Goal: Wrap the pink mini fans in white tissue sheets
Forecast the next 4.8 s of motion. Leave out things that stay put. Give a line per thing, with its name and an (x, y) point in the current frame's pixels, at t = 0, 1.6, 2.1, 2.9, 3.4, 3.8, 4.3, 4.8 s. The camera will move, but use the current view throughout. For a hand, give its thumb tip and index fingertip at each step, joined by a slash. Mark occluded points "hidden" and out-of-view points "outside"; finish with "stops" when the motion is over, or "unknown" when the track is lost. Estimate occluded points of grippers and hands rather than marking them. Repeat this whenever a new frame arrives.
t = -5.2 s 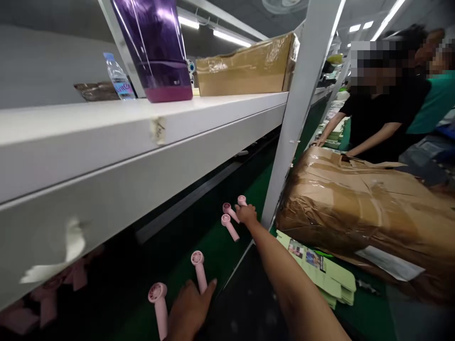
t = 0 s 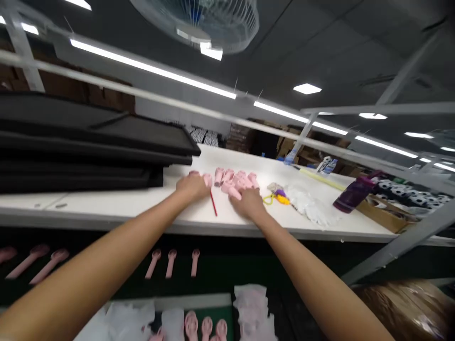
pink mini fan: (195, 262) (266, 197) (263, 194) stops
pair of pink mini fans: (162, 263) (175, 213) (177, 196) (180, 177) stops
left hand: (213, 178)/(209, 179) (176, 207)/(173, 208) unknown
right hand: (234, 194)/(239, 190) (267, 208)/(263, 207) (244, 304)/(236, 295) outside outside outside outside outside

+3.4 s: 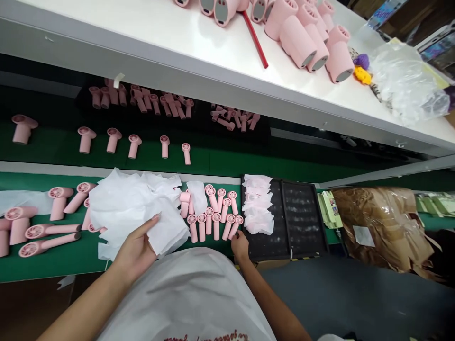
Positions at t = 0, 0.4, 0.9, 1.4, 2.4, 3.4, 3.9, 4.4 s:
white tissue sleeve: (168, 230) (177, 246) (185, 224) (215, 221) (239, 215) (238, 219) (239, 222) (244, 223)
pink mini fan: (235, 226) (235, 227) (208, 259) (239, 238) (246, 246) (256, 259) (252, 244) (247, 251)
left hand: (161, 219)/(164, 209) (180, 241)/(182, 230) (188, 214)/(188, 203) (219, 219)/(216, 209) (248, 231)/(246, 215) (231, 212)/(239, 206) (232, 213)/(237, 203) (240, 221)/(244, 212)
right hand: (236, 235)/(236, 232) (233, 227)/(234, 231) (221, 271)/(210, 262) (249, 260)/(240, 239) (256, 255)/(243, 246) (259, 272)/(254, 257) (255, 254)/(249, 245) (249, 264)/(243, 259)

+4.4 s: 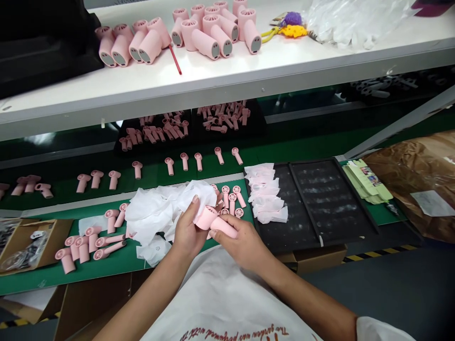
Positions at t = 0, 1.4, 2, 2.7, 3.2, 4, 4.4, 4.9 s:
white tissue sleeve: (201, 196) (205, 194) (215, 188) (206, 186) (221, 181) (230, 191) (220, 191) (227, 191)
pink mini fan: (215, 222) (217, 206) (224, 207) (225, 208) (225, 195) (230, 191) (220, 191) (227, 191)
left hand: (199, 195)/(213, 191) (220, 207)/(222, 197) (226, 199)/(222, 188) (215, 180)/(217, 175) (229, 201)/(231, 196) (217, 184)/(226, 172) (234, 177)/(230, 179) (232, 178)/(229, 178)
right hand: (215, 231)/(214, 230) (220, 217)/(222, 190) (222, 218)/(240, 187) (229, 216)/(236, 197) (234, 210)/(244, 190) (241, 207)/(243, 192) (237, 209)/(246, 195) (257, 207)/(252, 213)

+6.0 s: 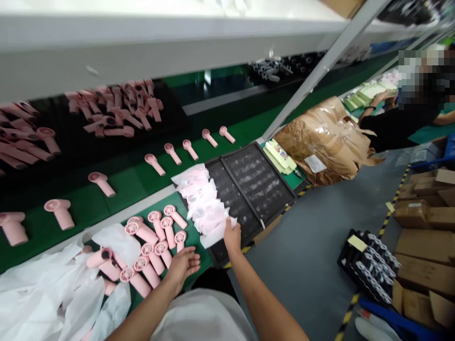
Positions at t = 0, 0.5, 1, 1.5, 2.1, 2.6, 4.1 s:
white tissue sleeve: (217, 232) hidden hidden hidden (227, 230) stops
pink mini fan: (217, 232) hidden hidden hidden (227, 230) stops
pair of pink mini fans: (218, 135) (218, 135) (227, 145) (239, 158) (194, 250) (192, 253) (185, 248)
pair of pink mini fans: (181, 151) (181, 151) (185, 159) (191, 145) outside outside (155, 299)
left hand: (196, 254)/(195, 249) (197, 160)/(194, 167) (201, 145)/(197, 151) (197, 145)/(195, 152) outside outside (147, 312)/(147, 305)
right hand: (230, 220)/(234, 223) (241, 151)/(238, 150) (215, 138)/(220, 134) (230, 160)/(234, 167) (183, 261)/(193, 256) (182, 261)/(193, 252) (163, 303)/(166, 275)

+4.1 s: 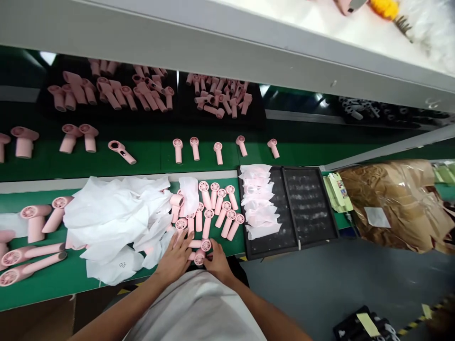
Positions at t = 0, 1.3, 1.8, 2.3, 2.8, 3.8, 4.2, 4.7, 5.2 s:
pair of pink mini fans: (198, 251) hidden hidden hidden hidden (186, 241) (186, 241) hidden hidden
pair of pink mini fans: (257, 147) (264, 143) (289, 98) outside outside stops
pair of pink mini fans: (186, 149) (207, 148) (210, 143) hidden outside outside stops
pink mini fan: (218, 152) (218, 152) (218, 152) (218, 152) (251, 152) (243, 200) (248, 205) (218, 205) (255, 203)
white tissue sleeve: (188, 194) (188, 194) (188, 194) (188, 194) (188, 194) (188, 194) (194, 192) (186, 240) (206, 187)
left hand: (193, 257)/(192, 252) (224, 145)/(212, 146) (220, 145)/(219, 149) unknown
right hand: (206, 258)/(210, 238) (263, 136)/(263, 140) unknown

